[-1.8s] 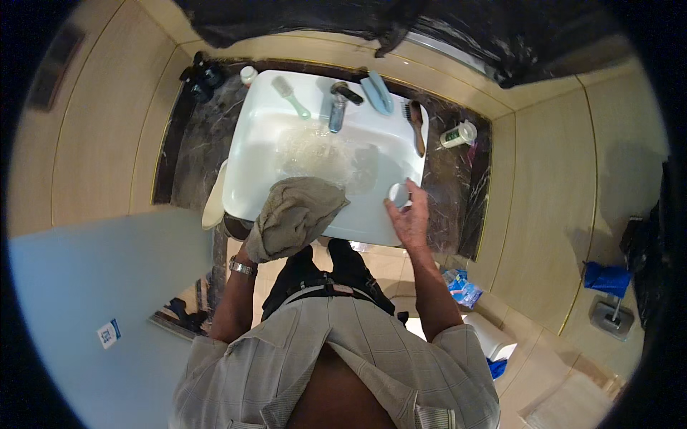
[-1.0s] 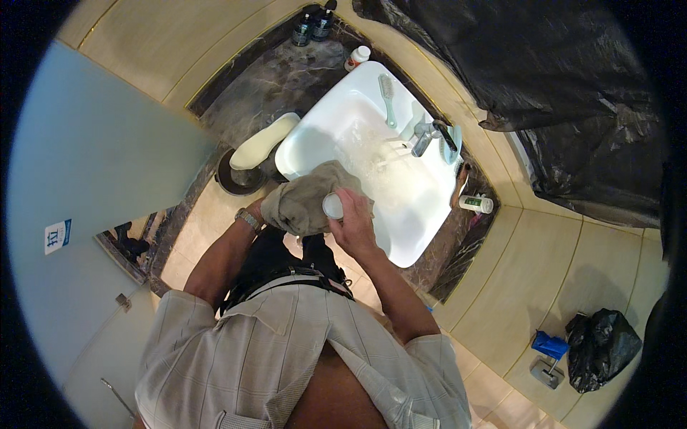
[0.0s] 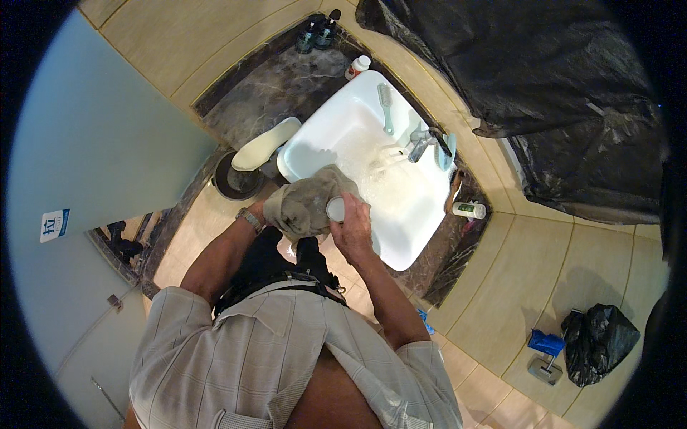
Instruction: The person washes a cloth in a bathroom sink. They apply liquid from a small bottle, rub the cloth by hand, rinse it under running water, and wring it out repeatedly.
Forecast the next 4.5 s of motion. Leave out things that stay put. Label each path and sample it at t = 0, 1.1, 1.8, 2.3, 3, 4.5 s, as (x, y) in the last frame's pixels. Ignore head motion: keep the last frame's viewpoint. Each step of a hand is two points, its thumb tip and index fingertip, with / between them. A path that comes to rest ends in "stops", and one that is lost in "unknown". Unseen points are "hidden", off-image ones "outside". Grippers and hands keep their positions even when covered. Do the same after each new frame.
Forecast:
small clear round cap: (337, 210) (334, 211) (326, 209) (327, 206) (302, 214) (302, 215)
left hand: (310, 214)/(325, 189) (292, 205)/(303, 190) (286, 201)/(297, 191) (288, 205)/(299, 191) (286, 203)/(297, 189) (284, 194)/(297, 186)
right hand: (335, 222)/(346, 192) (328, 223)/(342, 199) (321, 220)/(329, 204) (325, 211)/(330, 202) (304, 212)/(306, 208) (309, 214)/(312, 202)

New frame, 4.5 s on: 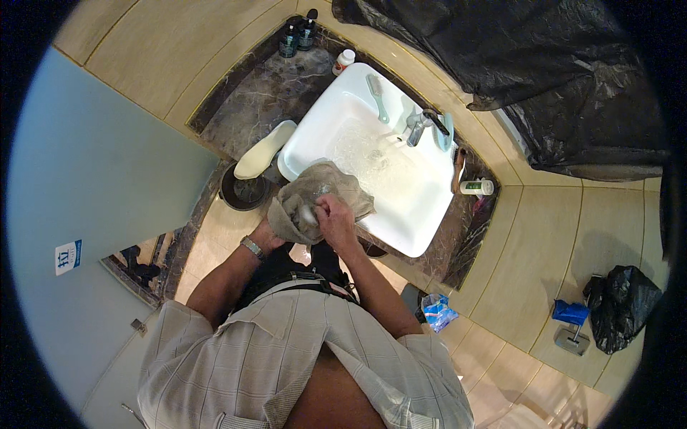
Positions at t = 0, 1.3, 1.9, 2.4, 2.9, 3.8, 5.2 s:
small clear round cap: (309, 214) (312, 212) (312, 211) (316, 207) (341, 205) (322, 220) (434, 238)
left hand: (289, 197)/(300, 187) (293, 191)/(305, 183) (286, 192)/(303, 187) (285, 192)/(303, 187) (284, 190)/(305, 186) (315, 219)/(305, 191) (288, 193)/(292, 181)
right hand: (316, 213)/(317, 201) (312, 220)/(321, 199) (308, 220)/(317, 199) (312, 214)/(322, 195) (357, 201)/(336, 192) (325, 205)/(317, 206) (441, 239)/(439, 232)

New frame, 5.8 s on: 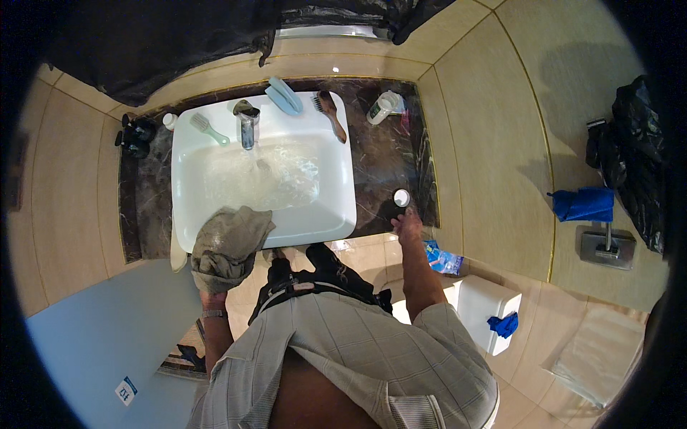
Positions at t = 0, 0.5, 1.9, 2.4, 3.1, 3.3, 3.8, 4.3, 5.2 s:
gray-brown cloth: (229, 247) (226, 248) (221, 233) (235, 217) (245, 213) (230, 208) (230, 218) stops
left hand: (204, 260)/(203, 246) (205, 258)/(207, 245) (203, 227)/(212, 221) (216, 215)/(229, 204) (217, 211)/(230, 205) (214, 221)/(229, 215) (228, 213)/(230, 198) (240, 210)/(234, 201) (223, 212)/(230, 206)
right hand: (408, 207)/(404, 208) (257, 221)/(257, 203) (199, 259)/(198, 250) (208, 235)/(213, 223) (235, 189)/(236, 177) (217, 187)/(214, 175) (209, 260)/(212, 241) (211, 231)/(217, 217) (205, 251)/(208, 240)

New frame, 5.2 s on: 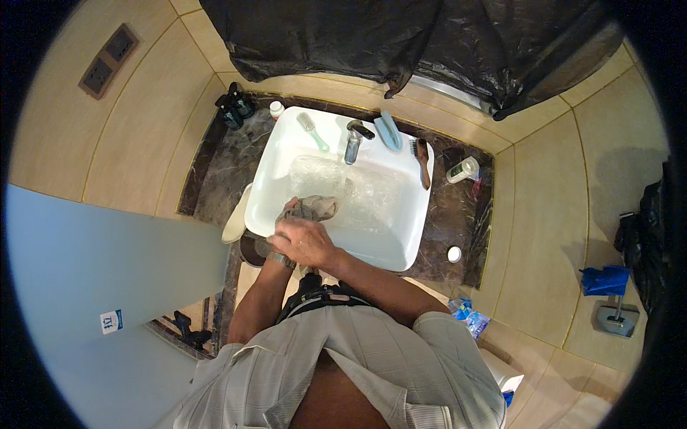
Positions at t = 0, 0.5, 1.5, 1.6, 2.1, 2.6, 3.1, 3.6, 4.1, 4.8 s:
gray-brown cloth: (310, 211) (313, 207) (308, 214) (322, 215) (313, 212) (320, 217) (319, 209) (319, 200) (328, 219) (319, 217)
left hand: (302, 207)/(309, 205) (289, 190)/(305, 183) (296, 200)/(309, 197) (303, 209)/(312, 204) (300, 208)/(305, 211) (301, 189)/(307, 198) (295, 203)/(323, 201) (327, 203)/(321, 197) (316, 198)/(326, 201) (299, 191)/(326, 196)
right hand: (278, 232)/(284, 224) (351, 158)/(365, 134) (296, 222)/(302, 205) (282, 238)/(287, 223) (288, 222)/(299, 218) (320, 209)/(328, 211) (315, 186)/(314, 185) (306, 203)/(318, 207) (326, 190)/(337, 197) (289, 255)/(293, 248)

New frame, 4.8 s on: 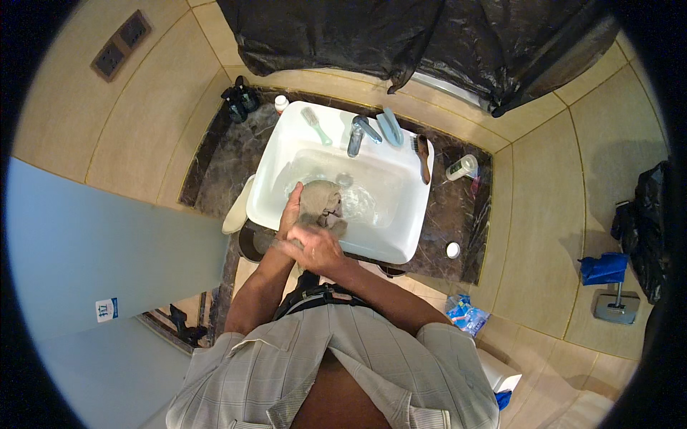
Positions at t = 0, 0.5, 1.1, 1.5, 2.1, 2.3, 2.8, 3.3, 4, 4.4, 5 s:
gray-brown cloth: (320, 207) (317, 193) (320, 211) (317, 215) (318, 204) (335, 213) (387, 211) (376, 229) (367, 243) (375, 236) (371, 241)
left hand: (301, 182)/(327, 187) (307, 185)/(320, 190) (291, 184)/(310, 183) (300, 191)/(321, 192) (304, 195)/(317, 196) (323, 188)/(332, 189) (373, 174)/(384, 184) (371, 206)/(377, 218) (363, 244)/(379, 230) (369, 224)/(380, 232) (369, 210)/(381, 219)
right hand: (289, 243)/(294, 236) (298, 182)/(308, 193) (327, 210)/(330, 195) (283, 241)/(287, 231) (304, 207)/(315, 210) (346, 181)/(348, 187) (398, 207)/(402, 194) (400, 202)/(401, 196) (337, 256)/(342, 256) (371, 243)/(374, 249) (381, 243)/(386, 247)

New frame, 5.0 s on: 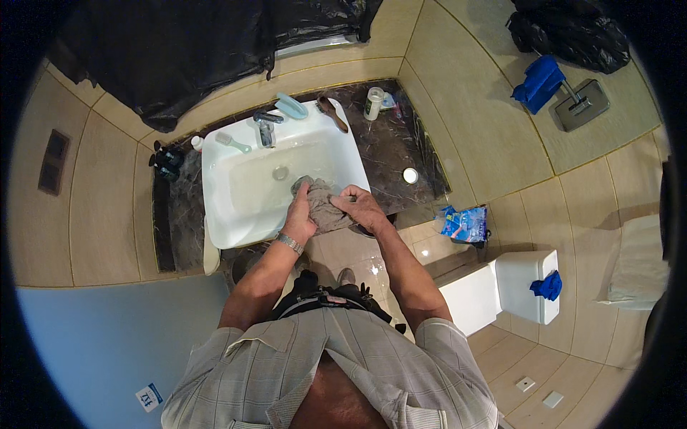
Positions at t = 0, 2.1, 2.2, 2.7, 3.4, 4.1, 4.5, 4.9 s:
left hand: (308, 181)/(324, 183) (329, 196)/(334, 197) (319, 193)/(327, 194) (317, 176)/(324, 180) (321, 190)/(330, 193) (307, 179)/(315, 183) (310, 196)/(326, 196) (326, 199)/(334, 199)
right hand: (332, 200)/(341, 203) (329, 191)/(338, 194) (311, 199)/(322, 201) (341, 201)/(347, 200) (322, 194)/(328, 198) (359, 196)/(359, 200) (312, 202)/(316, 192) (329, 198)/(340, 197)

